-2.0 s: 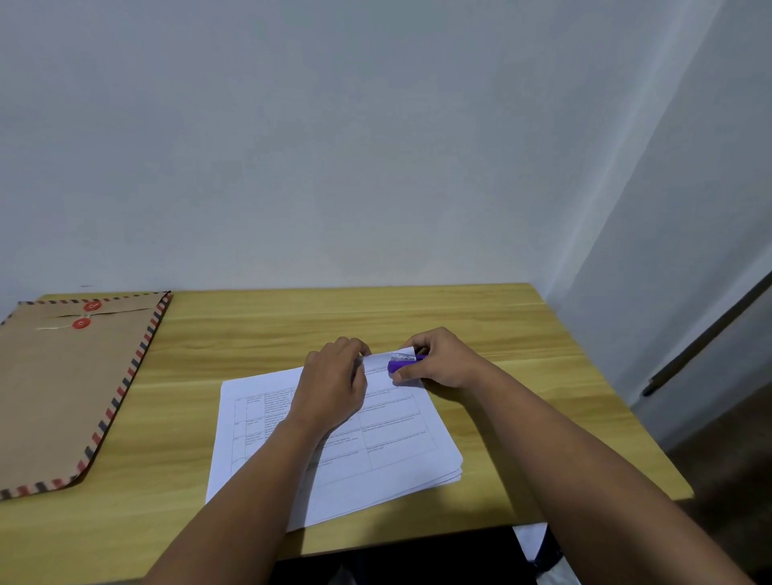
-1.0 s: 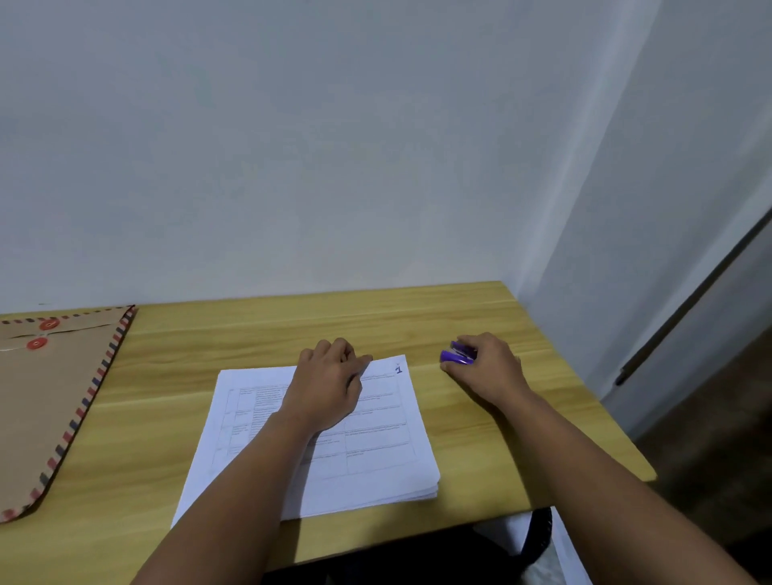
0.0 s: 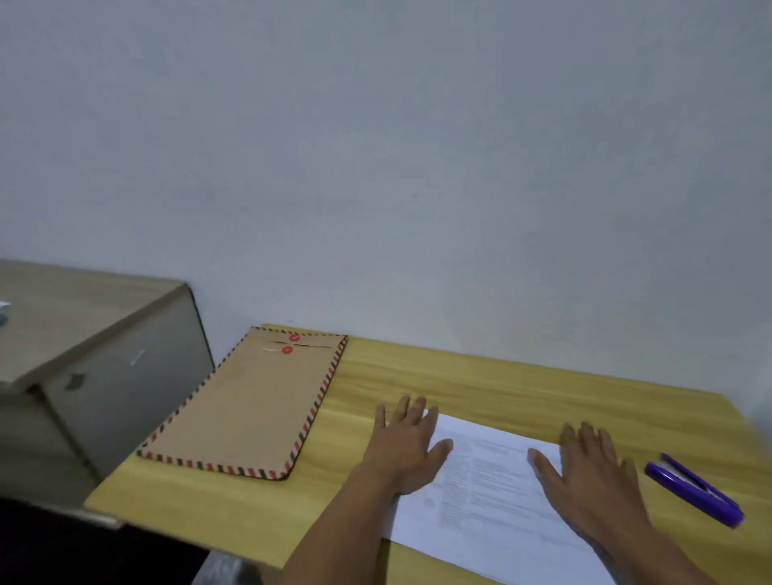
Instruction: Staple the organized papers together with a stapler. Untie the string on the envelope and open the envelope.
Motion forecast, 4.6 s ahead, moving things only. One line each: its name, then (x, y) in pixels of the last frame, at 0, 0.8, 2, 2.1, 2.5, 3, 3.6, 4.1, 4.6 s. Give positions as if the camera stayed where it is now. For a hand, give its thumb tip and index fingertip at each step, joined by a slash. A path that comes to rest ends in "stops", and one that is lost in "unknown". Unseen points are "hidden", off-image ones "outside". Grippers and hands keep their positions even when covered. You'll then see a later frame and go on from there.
brown string-tie envelope with striped edges: (253, 402) (262, 412) (330, 496) stops
left hand: (445, 438)/(431, 403) (255, 394)/(248, 372) (298, 397)/(302, 377) (298, 389)/(306, 374) (294, 395)/(304, 375) stops
right hand: (534, 448)/(565, 425) (293, 407)/(316, 377) (326, 410)/(327, 400) (321, 400)/(323, 391) (318, 404)/(321, 407) (368, 365)/(365, 372) (333, 373)/(333, 381) (368, 387)/(363, 380) (322, 378)/(323, 385)

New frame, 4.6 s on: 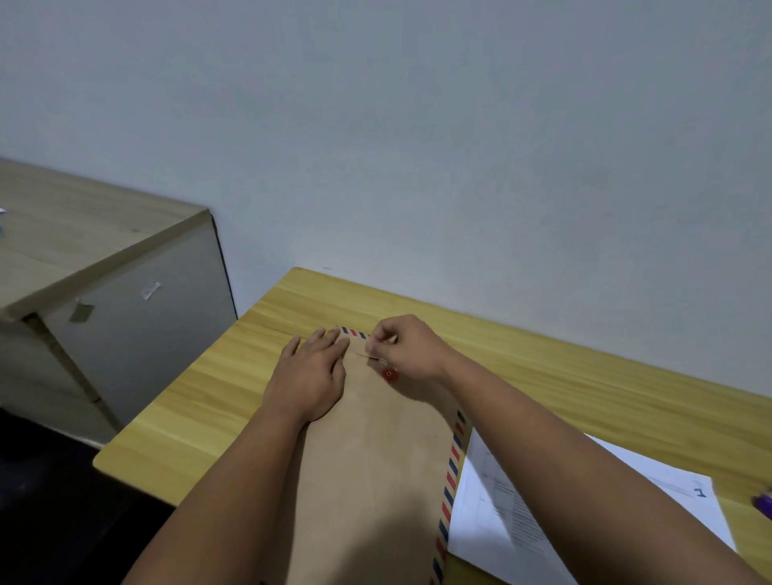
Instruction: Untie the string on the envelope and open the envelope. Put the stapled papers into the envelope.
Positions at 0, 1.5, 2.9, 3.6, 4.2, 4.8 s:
stack of white printed papers: (525, 519) (525, 519) (525, 519) (525, 519) (525, 519) (649, 542)
brown string-tie envelope with striped edges: (368, 468) (370, 452) (372, 387) (381, 408) (356, 397) (355, 399)
left hand: (337, 360)/(346, 336) (337, 359)/(346, 336) (474, 371)/(445, 336) (493, 428)/(499, 399) (462, 399)/(459, 377) (471, 406)/(461, 381)
right hand: (373, 346)/(374, 354) (436, 362)/(436, 371) (523, 367)/(514, 346) (539, 430)/(528, 393) (669, 512)/(735, 504) (745, 508)/(730, 493)

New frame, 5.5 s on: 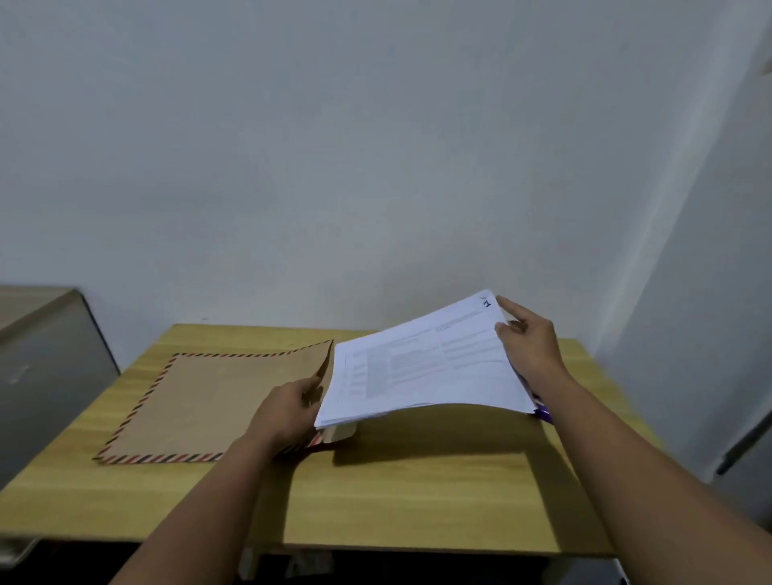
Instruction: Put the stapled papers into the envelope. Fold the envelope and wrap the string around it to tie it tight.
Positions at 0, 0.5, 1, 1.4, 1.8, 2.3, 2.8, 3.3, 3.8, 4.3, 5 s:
stack of white printed papers: (416, 365) (405, 374) (378, 385) (374, 394) (364, 399) hidden hidden hidden hidden hidden hidden
brown string-tie envelope with striped edges: (223, 404) (243, 397) (265, 396) (259, 396) (266, 399) (271, 399) (268, 400) (271, 406) (364, 449) (362, 452) (364, 458)
left hand: (327, 403)/(319, 377) (326, 408)/(331, 390) (343, 402)/(348, 393) (337, 411)/(342, 402) (342, 408)/(353, 374) (344, 403)/(348, 368) (344, 410)/(347, 376) (380, 405)/(364, 369) (358, 420)/(342, 359) (339, 390)/(334, 347) (344, 393)/(348, 370)
right hand: (505, 326)/(500, 297) (476, 330)/(472, 304) (411, 348)/(409, 320) (408, 388)/(390, 367) (393, 409)/(365, 398) (354, 406)/(343, 388) (352, 415)/(344, 417) (378, 414)/(369, 400) (398, 360)/(398, 370) (365, 381)/(365, 374) (383, 374)/(386, 373)

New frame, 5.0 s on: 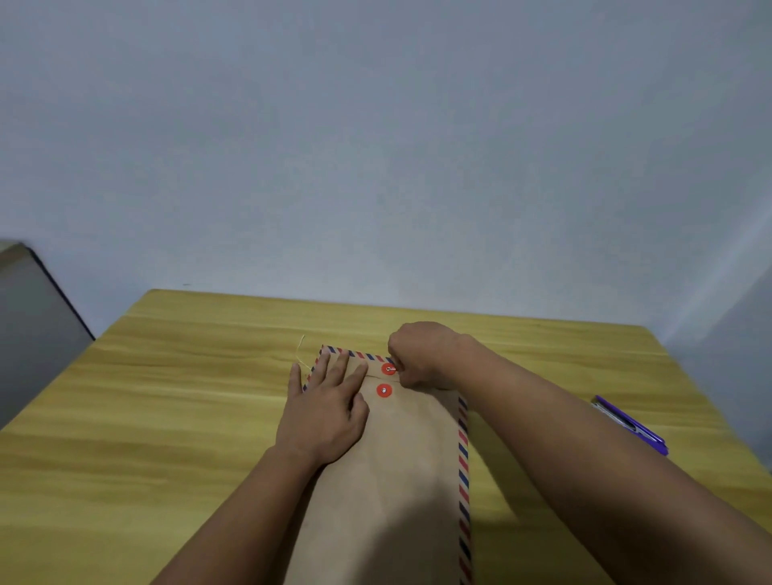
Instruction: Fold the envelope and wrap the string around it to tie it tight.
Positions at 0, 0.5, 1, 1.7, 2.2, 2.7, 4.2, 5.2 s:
brown string-tie envelope with striped edges: (384, 476) (382, 476) (383, 486) (384, 492) (381, 495) (377, 499) (378, 493) (380, 485)
left hand: (359, 394)/(363, 361) (355, 394)/(352, 356) (355, 393)/(351, 356) (379, 397)/(354, 357) (369, 401)/(347, 366) (347, 398)/(345, 364) (344, 398)/(343, 365) (338, 396)/(344, 364)
right hand: (408, 368)/(413, 366) (396, 363)/(404, 357) (474, 329)/(478, 337) (423, 323)/(438, 338) (416, 382)/(415, 388) (399, 399)/(391, 394) (398, 373)/(395, 374) (370, 354)/(370, 362)

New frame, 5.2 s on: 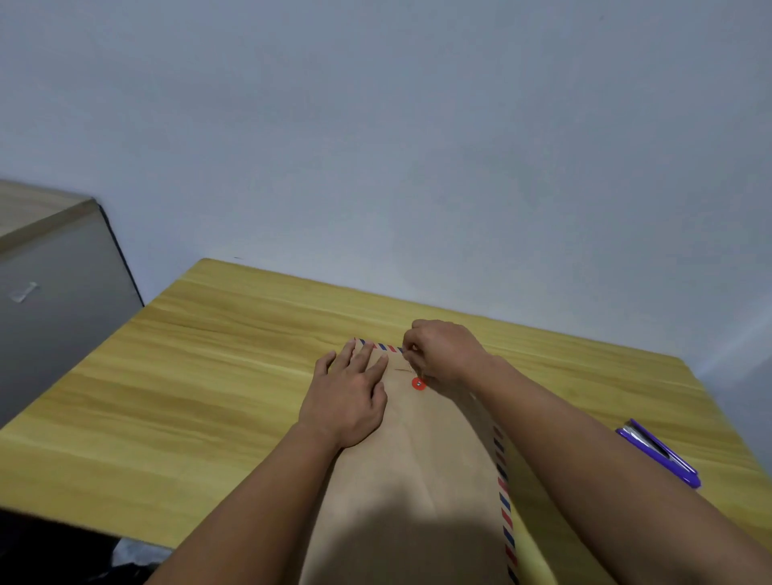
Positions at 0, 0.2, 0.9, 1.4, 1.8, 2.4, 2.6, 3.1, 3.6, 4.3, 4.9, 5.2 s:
right hand: (412, 347)/(410, 355) (429, 345)/(425, 353) (426, 395)/(433, 399) (410, 359)/(409, 367) (420, 348)/(417, 356) (438, 363)/(432, 370) (433, 376)/(434, 384) (415, 384)/(417, 390) (453, 371)/(448, 383) (433, 354)/(440, 355) (433, 360)/(427, 359) (474, 377)/(480, 375)

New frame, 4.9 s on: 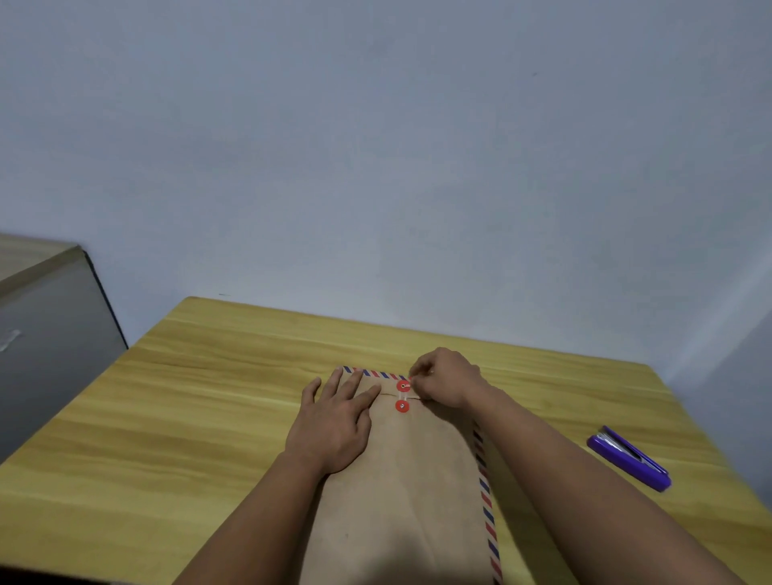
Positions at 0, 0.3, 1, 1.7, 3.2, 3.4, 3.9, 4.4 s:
brown string-tie envelope with striped edges: (398, 485) (401, 486) (440, 486) (441, 356) (427, 452) (429, 437) (430, 427) (430, 424)
left hand: (365, 408)/(377, 379) (378, 412)/(376, 379) (523, 419)/(463, 348) (435, 263)/(442, 209) (397, 381)/(389, 357) (400, 368)/(392, 347) stops
right hand: (415, 382)/(410, 381) (456, 396)/(462, 394) (511, 352)/(511, 341) (549, 270)/(551, 244) (461, 392)/(480, 373) (461, 379)/(482, 362) (461, 372)/(482, 355) (460, 373)/(482, 354)

